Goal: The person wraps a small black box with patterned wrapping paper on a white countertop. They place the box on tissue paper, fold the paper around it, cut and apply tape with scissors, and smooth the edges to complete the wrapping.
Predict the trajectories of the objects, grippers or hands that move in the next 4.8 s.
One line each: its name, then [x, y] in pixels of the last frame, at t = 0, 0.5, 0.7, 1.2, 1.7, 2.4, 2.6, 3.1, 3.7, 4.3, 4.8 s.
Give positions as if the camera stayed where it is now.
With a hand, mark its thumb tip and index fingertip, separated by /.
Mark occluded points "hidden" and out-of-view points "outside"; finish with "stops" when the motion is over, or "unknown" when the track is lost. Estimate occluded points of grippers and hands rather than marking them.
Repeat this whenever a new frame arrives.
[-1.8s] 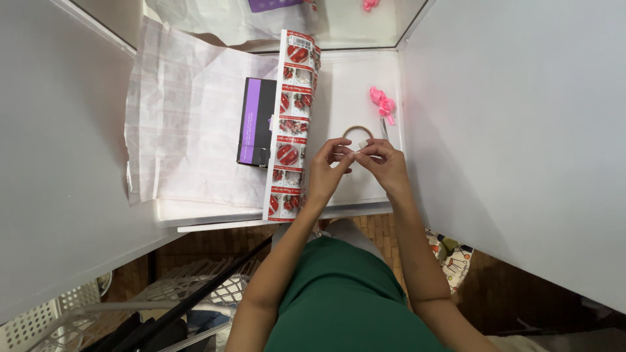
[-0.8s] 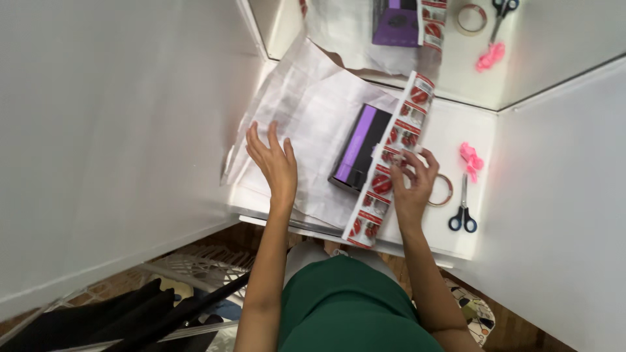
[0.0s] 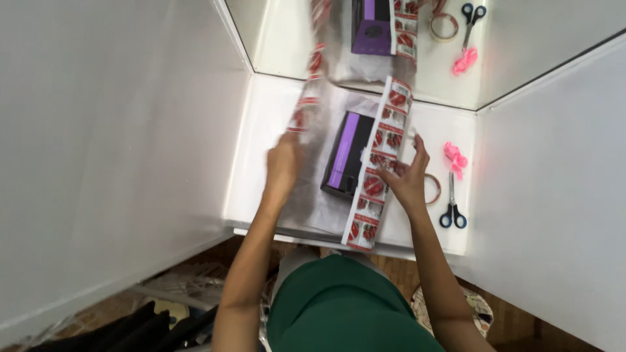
red and white patterned wrapping paper: [342, 156] [349, 168] [341, 168] [352, 171] [355, 173] [353, 175] [351, 175] [352, 167] [345, 154] [352, 188] [352, 188]
small piece of clear tape: [412, 134] [403, 148] [404, 142] [396, 151] [383, 106] [384, 106] [406, 110] [423, 123] hidden hidden [420, 215]
left hand: [297, 143]/[296, 137] [379, 163]/[374, 155] [370, 168]/[367, 159] [335, 158]/[331, 141] [355, 212]/[336, 178] [339, 158]/[352, 132] [342, 156]/[351, 131] [343, 138]/[345, 133] [323, 132]/[320, 120] [400, 235]/[416, 223] [411, 216]/[421, 206]
right hand: [378, 167]/[418, 133] [376, 164]/[410, 137] [387, 167]/[409, 148] [369, 177]/[404, 148] [380, 151]/[389, 107] [388, 163]/[389, 104] [402, 176]/[411, 113] [422, 138]/[429, 119] [414, 215]/[414, 201] [416, 227]/[413, 212] [425, 221]/[423, 218]

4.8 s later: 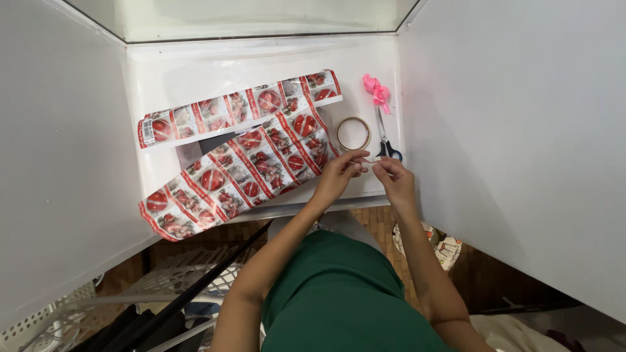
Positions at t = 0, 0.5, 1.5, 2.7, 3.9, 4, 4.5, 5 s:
red and white patterned wrapping paper: [243, 156] [243, 156] [243, 156] [243, 156] [233, 158] [246, 142] [237, 141] [231, 136]
small piece of clear tape: [370, 162] [371, 161] hidden [358, 141] hidden hidden hidden hidden
left hand: [359, 165]/[367, 153] [369, 164]/[366, 150] [351, 168]/[356, 163] [349, 142]/[353, 135] [290, 187]/[292, 180] [255, 170]/[260, 162] [175, 146]/[174, 134] [177, 157]/[167, 140]
right hand: [376, 167]/[374, 164] [374, 163]/[374, 161] [371, 173]/[374, 162] [365, 144]/[367, 137] [355, 114]/[354, 116] [358, 108]/[359, 110] [341, 112]/[337, 103] [354, 110]/[350, 96]

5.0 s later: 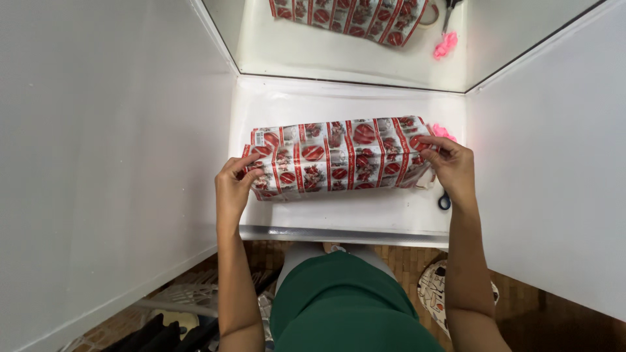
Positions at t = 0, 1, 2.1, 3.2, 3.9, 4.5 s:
red and white patterned wrapping paper: [337, 158] [320, 155] [323, 155] stops
left hand: [263, 170]/[258, 155] [291, 161]/[284, 141] [302, 142]/[306, 139] [304, 161]/[302, 143] [289, 152]/[285, 146] [301, 153]/[304, 145]
right hand: [422, 151]/[420, 139] [340, 150]/[345, 148] [343, 145]/[349, 140] [351, 154]/[360, 138] [359, 146]/[362, 137] [356, 151]/[357, 143]

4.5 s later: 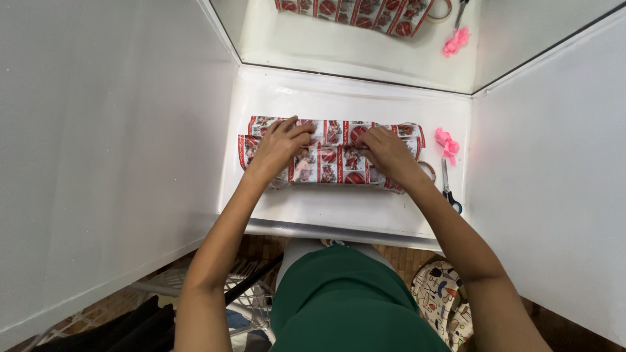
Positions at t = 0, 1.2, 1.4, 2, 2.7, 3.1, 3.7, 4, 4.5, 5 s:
left hand: [304, 151]/[308, 143] [296, 151]/[292, 139] [284, 150]/[280, 139] [244, 155]/[247, 145] [224, 136]/[229, 138] [297, 146]/[298, 134] [284, 146]/[280, 139] [298, 154]/[298, 143] [293, 152]/[297, 139] [282, 147]/[285, 145]
right hand: [360, 153]/[362, 145] [342, 151]/[352, 139] [342, 147]/[350, 139] [344, 146]/[352, 139] [347, 144]/[351, 137] [340, 148]/[348, 138] [356, 149]/[358, 135] [356, 149]/[356, 137] [362, 157]/[366, 145] [373, 150]/[372, 149]

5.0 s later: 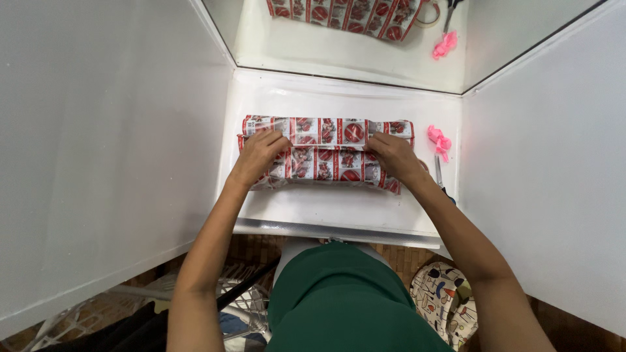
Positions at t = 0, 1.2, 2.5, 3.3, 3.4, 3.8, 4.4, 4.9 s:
left hand: [280, 148]/[283, 147] [254, 153]/[260, 145] [241, 134]/[243, 130] [248, 143]/[244, 137] [248, 142]/[243, 136] [254, 141]/[251, 137] [252, 147]/[243, 139] [305, 138]/[308, 126]
right hand: [370, 149]/[370, 149] [387, 156]/[386, 152] [414, 144]/[415, 134] [417, 143]/[420, 139] [412, 139]/[418, 135] [305, 147]/[308, 124] [324, 129]/[325, 128] [355, 144]/[354, 127]

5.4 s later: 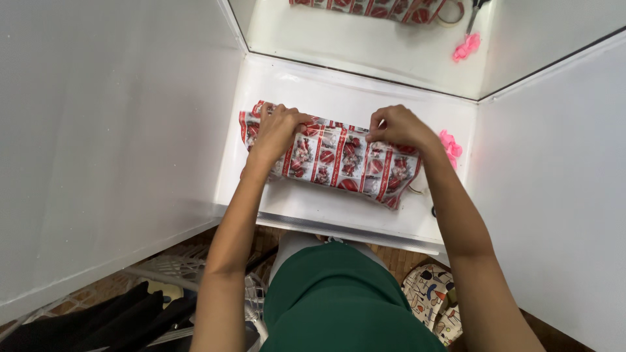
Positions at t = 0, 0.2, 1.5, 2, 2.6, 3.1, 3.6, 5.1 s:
left hand: [299, 125]/[309, 121] [304, 131]/[308, 122] [279, 131]/[289, 120] [266, 123]/[251, 102] [264, 130]/[262, 114] [261, 132]/[259, 110] [256, 130]/[258, 115] [326, 140]/[325, 123]
right hand: [368, 139]/[375, 132] [363, 154]/[369, 139] [387, 156]/[385, 138] [418, 151]/[427, 131] [413, 155]/[414, 140] [419, 154]/[418, 136] [414, 155]/[415, 143] [387, 145]/[395, 135]

